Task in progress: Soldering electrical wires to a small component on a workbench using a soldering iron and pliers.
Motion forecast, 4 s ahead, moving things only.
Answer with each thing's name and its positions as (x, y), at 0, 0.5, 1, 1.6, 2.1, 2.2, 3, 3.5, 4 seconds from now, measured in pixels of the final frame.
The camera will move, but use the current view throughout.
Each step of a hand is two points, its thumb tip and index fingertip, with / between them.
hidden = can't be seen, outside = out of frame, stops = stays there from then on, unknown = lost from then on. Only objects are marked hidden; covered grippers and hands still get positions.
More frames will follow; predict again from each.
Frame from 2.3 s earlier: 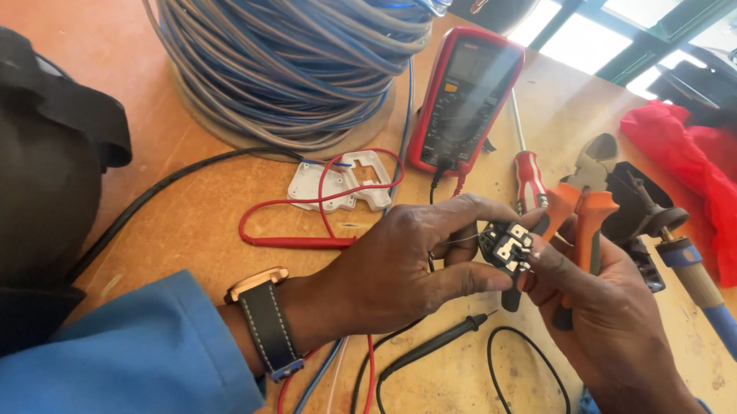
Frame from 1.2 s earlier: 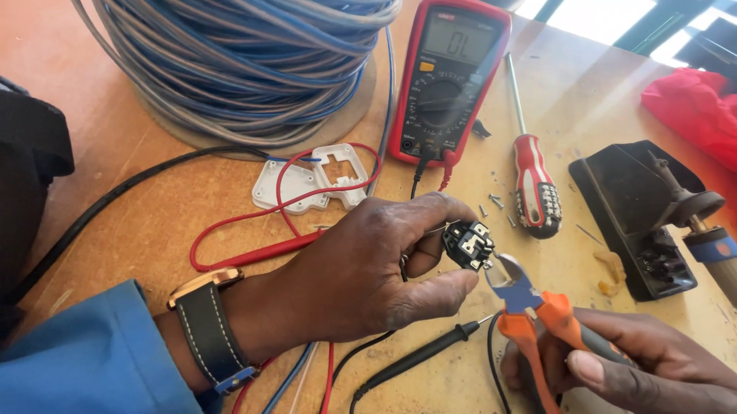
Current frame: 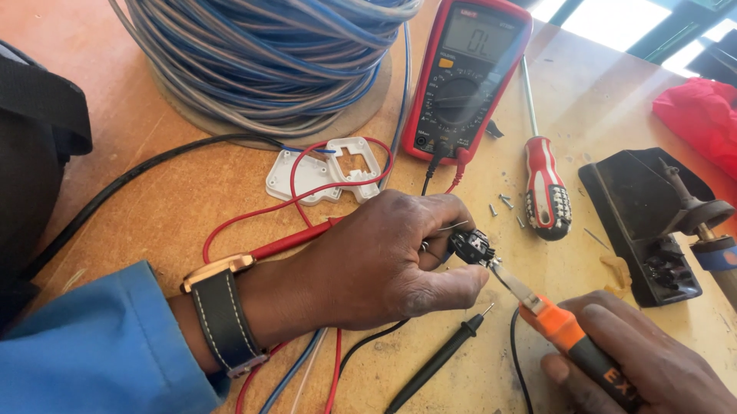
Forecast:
orange-handled cutting pliers: (560, 327) (591, 326) (593, 289) (587, 289) stops
small black socket with metal terminals: (472, 246) (472, 243) (475, 255) (482, 249) (488, 248) (490, 250) (498, 256) stops
thin piece of solder wire: (449, 227) (444, 226) hidden hidden (487, 229) (476, 229) (512, 219) (523, 239) (522, 230)
left hand: (481, 277)/(456, 265) (474, 283)/(477, 247) (451, 277)/(494, 223) (465, 268)/(494, 211) (464, 241)/(467, 243) (470, 238)/(469, 240) (469, 228)/(461, 236) (506, 252)/(460, 253) (482, 244)/(496, 242)
right hand: (545, 354)/(545, 336) (564, 350)/(553, 329) (586, 324)/(600, 304) (495, 258)/(493, 232) (503, 234)/(489, 234) (504, 232)/(492, 233) (565, 222)/(564, 236) (552, 231)/(552, 247) outside/(696, 288)

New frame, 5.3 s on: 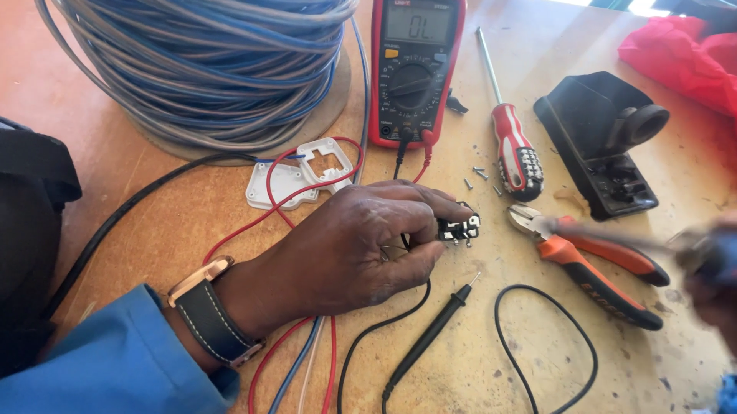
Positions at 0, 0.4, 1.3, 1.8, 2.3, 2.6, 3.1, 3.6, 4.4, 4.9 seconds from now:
blue and grey soldering iron: (712, 253) (622, 272) (601, 291) (608, 290) (598, 318) (584, 322) (590, 322) (578, 317) (604, 320) (605, 327)
right hand: (728, 258)/(690, 234) (663, 287)/(620, 240) (637, 330)/(625, 264) (645, 325)/(633, 260) (626, 363)/(620, 300) (604, 387)/(603, 304) (623, 407)/(604, 303) (595, 373)/(602, 303) (628, 299)/(617, 345) (624, 356)/(619, 314)

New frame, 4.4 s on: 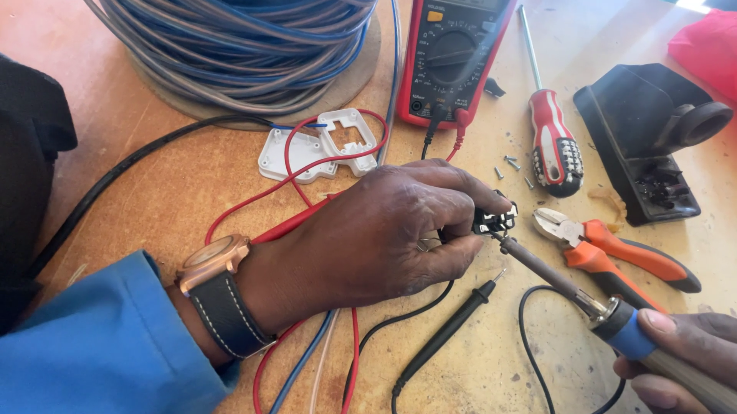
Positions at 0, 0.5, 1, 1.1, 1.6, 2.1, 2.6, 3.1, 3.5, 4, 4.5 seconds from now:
small black socket with metal terminals: (494, 216) (495, 217) (495, 218) (494, 218) (496, 217) (496, 216) (516, 208) stops
blue and grey soldering iron: (629, 332) (632, 340) (629, 338) (627, 338) (629, 338) (680, 332) (672, 319) (660, 314) (659, 312) (679, 323) (676, 311)
thin piece of solder wire: (428, 240) (432, 241) (435, 241) (434, 241) (438, 239) (484, 203) (529, 201) (512, 209) (524, 226) (509, 244) (505, 240)
left hand: (479, 235)/(443, 254) (481, 238)/(440, 256) (485, 240)/(442, 255) (486, 242)/(447, 254) (489, 239)/(457, 251) (495, 243)/(460, 247) (513, 209)/(490, 208) (503, 214)/(495, 212) (504, 228)/(488, 213) (503, 251)/(501, 227) (494, 238)/(502, 218)
right hand: (650, 312)/(631, 358) (641, 370)/(638, 327) (646, 367)/(643, 327) (635, 380)/(634, 329) (644, 378)/(654, 313) (701, 317)/(654, 342) (683, 374)/(713, 302) (677, 369)/(697, 298) (677, 365)/(694, 297) (735, 354)/(699, 295) (733, 336)/(687, 285)

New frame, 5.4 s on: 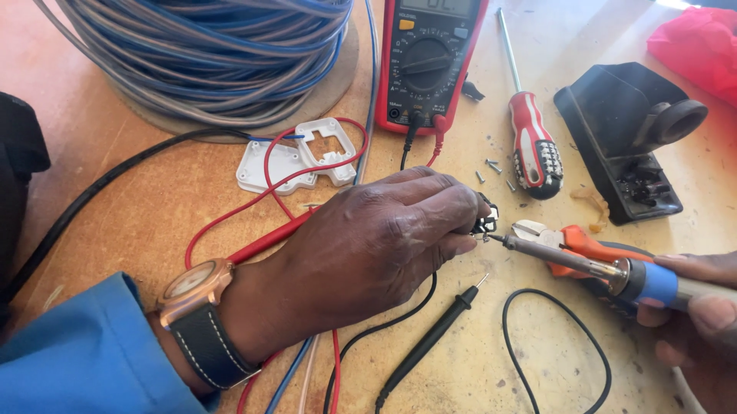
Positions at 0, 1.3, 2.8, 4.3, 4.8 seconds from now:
blue and grey soldering iron: (651, 284) (632, 204) stops
left hand: (475, 245)/(475, 228) (464, 239)/(478, 228) (465, 239)/(472, 227) (447, 232)/(465, 239) (421, 240)/(481, 238)
right hand: (705, 303)/(662, 263) (673, 172)/(615, 191) (664, 175)/(617, 197) (661, 171)/(642, 218) (668, 172)/(639, 206)

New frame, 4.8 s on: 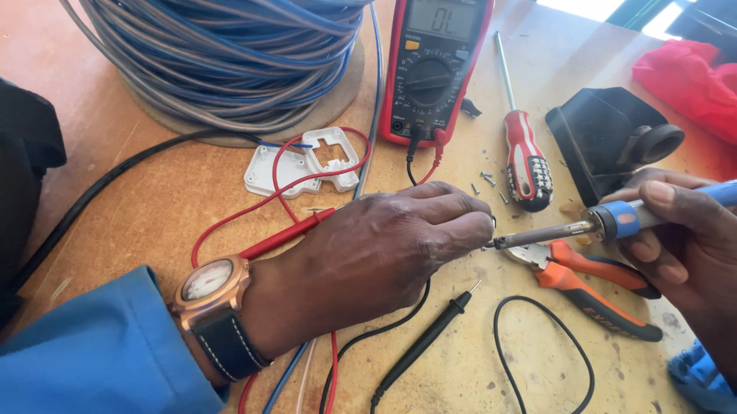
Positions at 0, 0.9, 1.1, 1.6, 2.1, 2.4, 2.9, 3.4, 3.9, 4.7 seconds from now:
small black socket with metal terminals: (492, 228) (488, 232) (489, 230) (490, 231) (489, 232) (490, 233) (492, 230) (493, 211) (504, 209) (503, 207)
blue and grey soldering iron: (618, 220) (636, 227) (627, 228) (624, 225) (621, 227) (621, 224) (629, 223) (664, 220) (622, 323) (590, 350)
left hand: (421, 246)/(478, 245) (478, 257)/(462, 250) (480, 254)/(472, 247) (480, 260)/(459, 251) (478, 258)/(460, 251) (478, 260)/(461, 251) (478, 261)/(466, 247) (470, 245)/(472, 238) (498, 247)/(489, 238) (481, 245)/(485, 244)
right hand: (650, 190)/(624, 220) (666, 193)/(630, 224) (658, 199)/(620, 219) (652, 192)/(611, 213) (648, 193)/(607, 218) (647, 190)/(643, 239) (658, 191)/(624, 217) (713, 234)/(677, 203) (648, 379)/(655, 303) outside/(612, 332)

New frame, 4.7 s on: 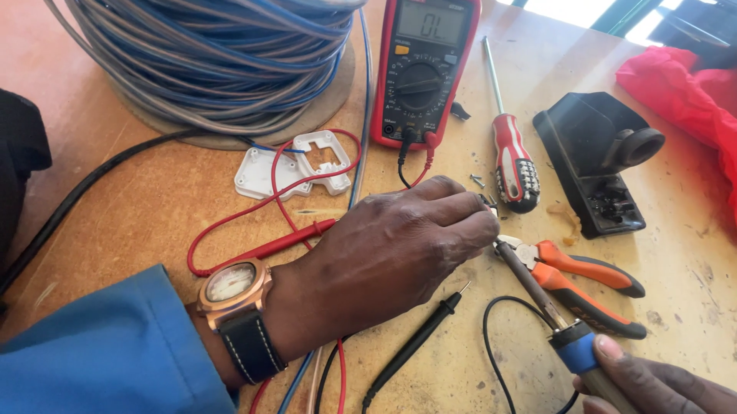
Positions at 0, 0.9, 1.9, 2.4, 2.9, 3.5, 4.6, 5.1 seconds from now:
blue and grey soldering iron: (577, 350) (596, 349) (579, 351) (566, 355) (570, 347) (574, 349) hidden hidden
right hand: outside/(598, 332) (623, 370)/(618, 307) (577, 355)/(572, 286) (559, 365)/(558, 293) (551, 377)/(550, 297) (564, 360)/(566, 286) unknown

